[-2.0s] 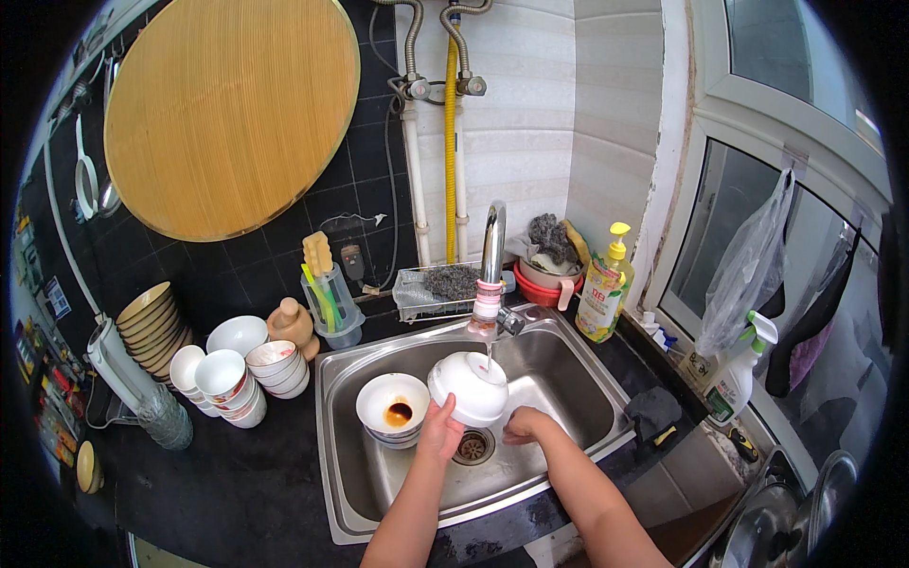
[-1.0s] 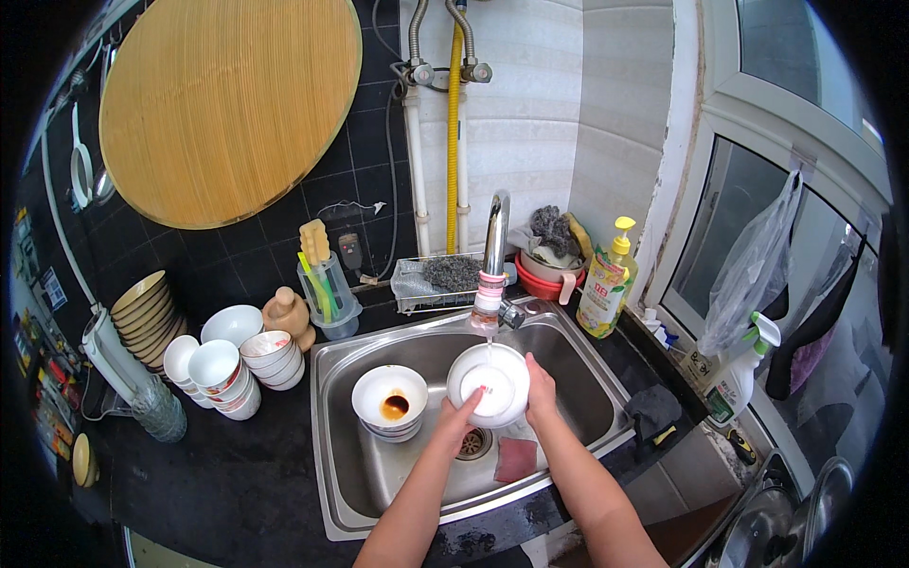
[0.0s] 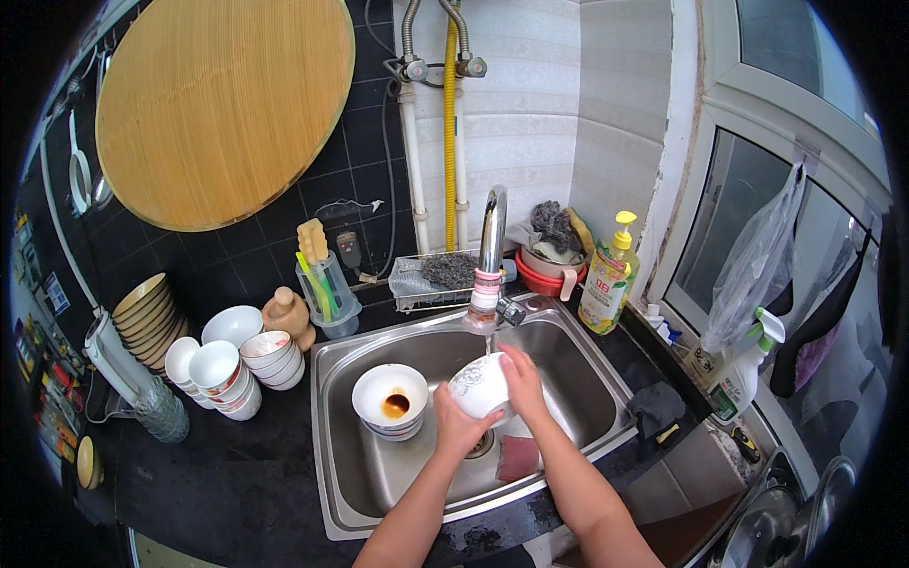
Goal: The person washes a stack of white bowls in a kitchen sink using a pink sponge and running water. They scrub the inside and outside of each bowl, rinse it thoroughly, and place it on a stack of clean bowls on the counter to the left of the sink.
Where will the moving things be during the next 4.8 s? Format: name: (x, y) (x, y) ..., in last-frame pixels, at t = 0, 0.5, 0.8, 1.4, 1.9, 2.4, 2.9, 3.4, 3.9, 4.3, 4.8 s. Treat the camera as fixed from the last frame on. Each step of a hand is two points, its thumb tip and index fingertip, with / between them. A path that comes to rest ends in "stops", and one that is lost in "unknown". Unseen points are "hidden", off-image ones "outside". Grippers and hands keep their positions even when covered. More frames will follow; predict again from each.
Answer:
large plain white bowl: (481, 386) (476, 370) (489, 377) (469, 382) (475, 392) (449, 404) (420, 405) (354, 410) (304, 427) (297, 429) (272, 437)
white bowl with floral pattern: (391, 396) (391, 396) (391, 396) (391, 396) (391, 396) (391, 396) (391, 396) (391, 396) (391, 396) (397, 390) (414, 379)
left hand: (498, 411)/(453, 386) (449, 381)/(467, 376) (456, 382)/(462, 390) (456, 414)/(460, 395) (463, 402)/(441, 381) (406, 445)/(413, 398) (362, 445)/(355, 403) (292, 436)/(284, 414) (265, 447)/(272, 449) (259, 439)/(267, 450) (291, 455)/(287, 451)
right hand: (501, 361)/(500, 349) (511, 362)/(498, 357) (483, 401)/(486, 389) (535, 361)/(530, 351) (494, 403)/(500, 397) (482, 403)/(482, 393) (457, 401)/(459, 395) (382, 409)/(397, 410) (418, 395)/(424, 386) (414, 423)/(414, 413) (429, 380)/(429, 379)

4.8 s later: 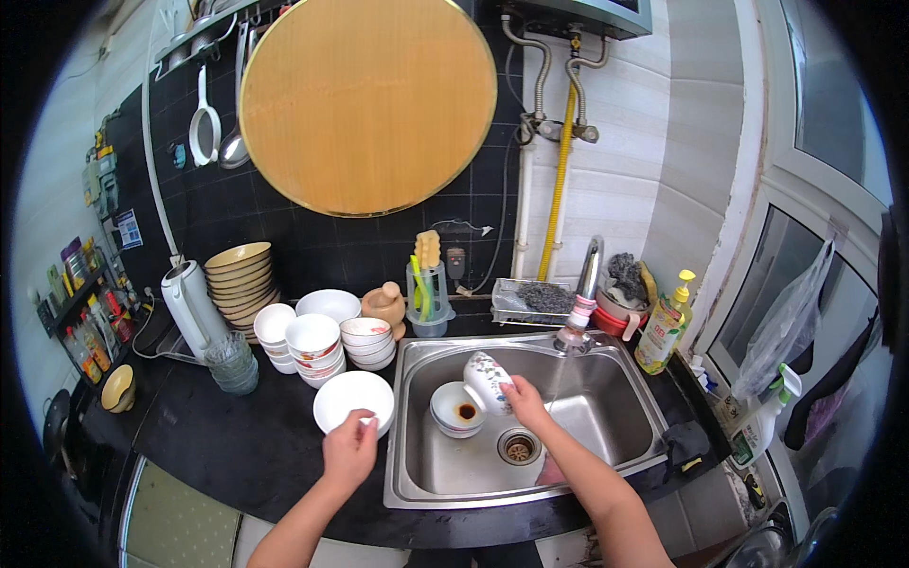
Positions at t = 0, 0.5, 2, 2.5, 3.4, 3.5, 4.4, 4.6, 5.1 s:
white bowl with floral pattern: (489, 383) (547, 404) (544, 408) (543, 383) (548, 399) (548, 395) (532, 398) (528, 397) (532, 406)
left hand: (375, 423)/(371, 420) (500, 410)/(503, 411) (539, 406)/(542, 397) (530, 376)/(532, 374) (545, 437)/(547, 424) (545, 425)/(546, 406) (517, 406)/(505, 387) (512, 404)/(499, 384) (515, 401)/(508, 388)
right hand: (503, 386)/(501, 386) (573, 389)/(565, 392) (561, 384)/(559, 391) (558, 388)/(568, 378) (568, 391)/(556, 398) (572, 393)/(558, 394) (534, 414)/(545, 420) (533, 413)/(543, 420) (544, 406)/(556, 410)

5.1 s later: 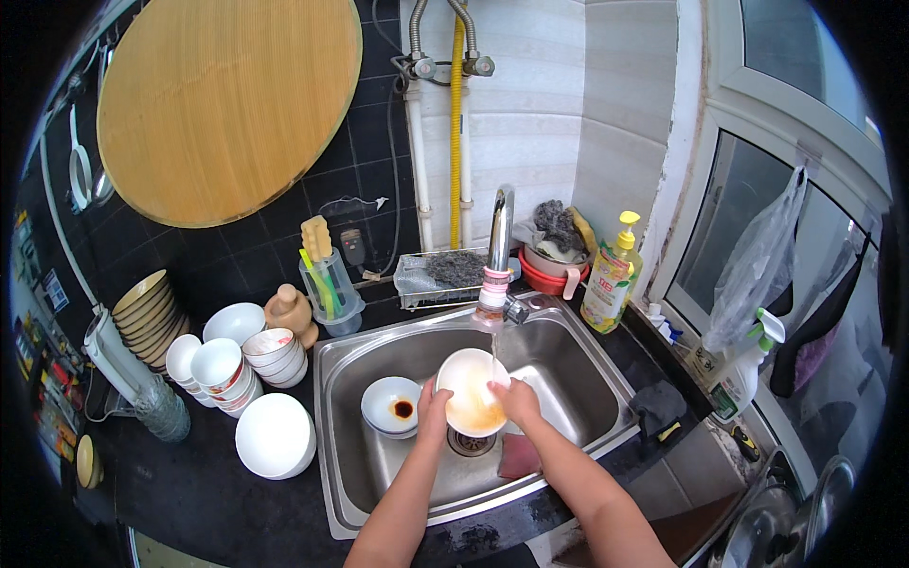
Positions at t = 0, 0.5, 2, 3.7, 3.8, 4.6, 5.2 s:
left hand: (449, 393)/(441, 377) (459, 402)/(431, 383) (452, 409)/(444, 390) (442, 402)/(436, 379) (441, 402)/(438, 381) (480, 433)/(472, 388) (499, 430)/(484, 399)
right hand: (488, 388)/(503, 388) (484, 395)/(494, 399) (471, 415)/(473, 407) (485, 404)/(501, 388) (489, 398)/(505, 385) (514, 374)/(513, 359) (512, 376)/(511, 363)

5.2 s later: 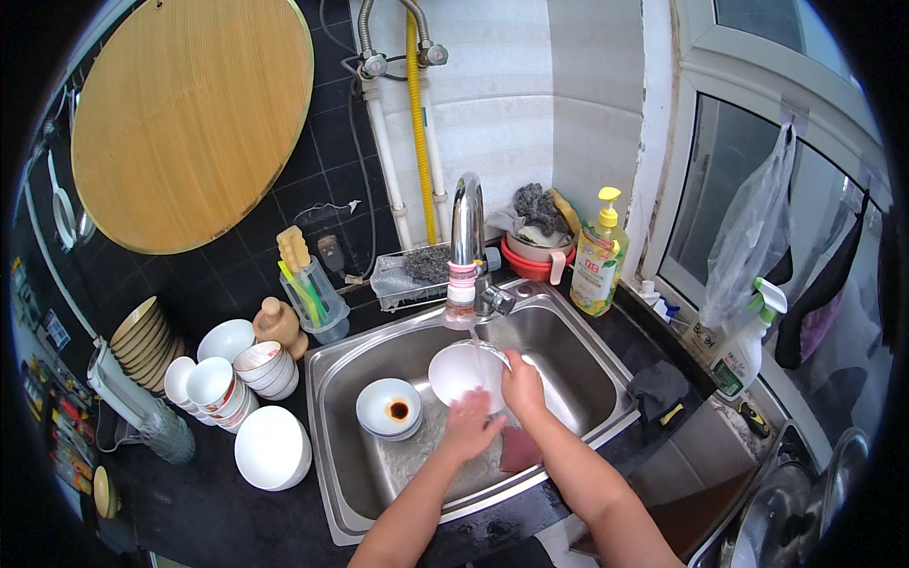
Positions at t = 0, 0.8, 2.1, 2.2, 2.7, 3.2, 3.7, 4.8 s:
white bowl with floral pattern: (470, 376) (456, 365) (462, 373) (457, 375) (494, 411) (471, 392) (485, 392) (495, 364)
left hand: (498, 424)/(481, 393) (454, 402)/(427, 380) (458, 400)/(425, 377) (454, 404)/(423, 381) (466, 424)/(473, 409) (453, 412)/(447, 392) (463, 413)/(462, 393) (485, 393)/(451, 369)
right hand: (505, 369)/(504, 355) (455, 403)/(472, 384) (483, 385)/(491, 385) (470, 403)/(477, 403) (463, 392)/(454, 375) (475, 427)/(471, 394) (466, 416)/(458, 400) (536, 347)/(520, 340)

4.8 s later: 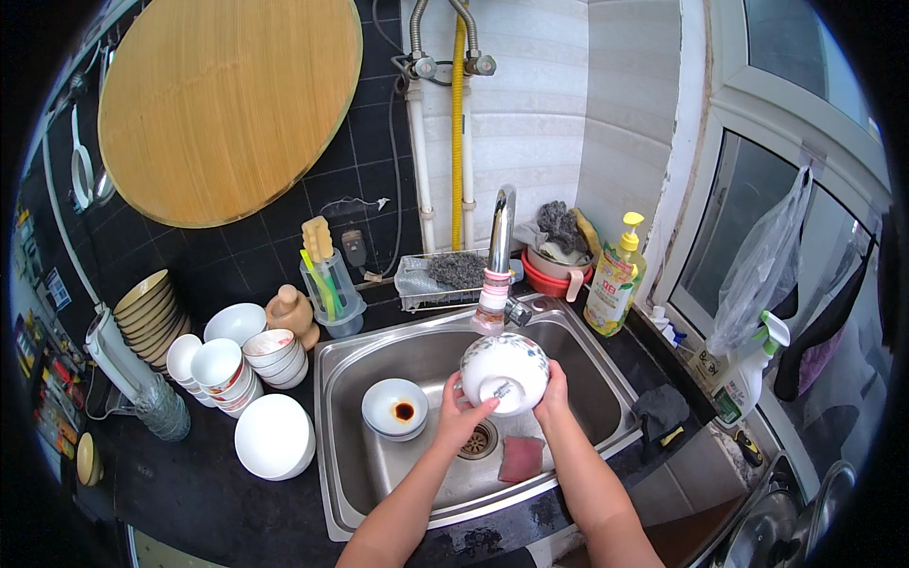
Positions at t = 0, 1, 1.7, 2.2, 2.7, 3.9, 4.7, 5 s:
white bowl with floral pattern: (504, 373) (464, 368) (509, 374) (465, 379) (482, 381) (506, 387) (448, 399) (445, 410)
left hand: (493, 401)/(460, 375) (436, 381)/(464, 386) (478, 398)/(477, 400) (457, 389)/(447, 389) (466, 392)/(454, 385) (484, 407)/(481, 366) (433, 393)/(413, 355) (425, 424)/(412, 374)
right hand: (545, 361)/(530, 352) (487, 380)/(477, 373) (523, 363)/(518, 360) (469, 423)/(468, 417) (473, 423)/(468, 396) (520, 388)/(522, 383) (483, 394)/(476, 390) (486, 397)/(481, 392)

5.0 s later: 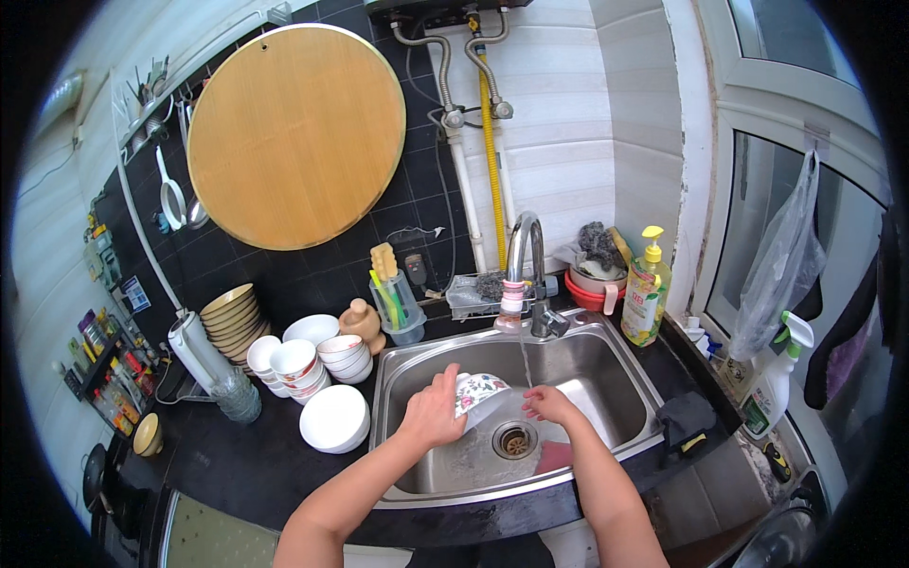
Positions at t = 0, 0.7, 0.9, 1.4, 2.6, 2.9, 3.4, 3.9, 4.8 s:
white bowl with floral pattern: (480, 402) (453, 413) (439, 418) (331, 397) (328, 412) stops
small pale blue bowl: (437, 400) (437, 400) (437, 400) (437, 400) (419, 405) (442, 388) (510, 392) (531, 378) (514, 383)
left hand: (461, 412)/(453, 368) (435, 425)/(425, 382) (409, 411)/(399, 386) (302, 397)/(305, 398) (299, 401)/(288, 392) (336, 403)/(330, 393) (471, 408)/(473, 407) (518, 397)/(524, 400) (505, 387)/(516, 394)
right hand: (528, 402)/(524, 397) (528, 411)/(524, 404) (532, 410)/(528, 404) (532, 418)/(528, 411) (457, 422)/(464, 419) (478, 409)/(486, 406) (544, 376)/(538, 382) (579, 364)/(563, 361) (566, 369)/(552, 370)

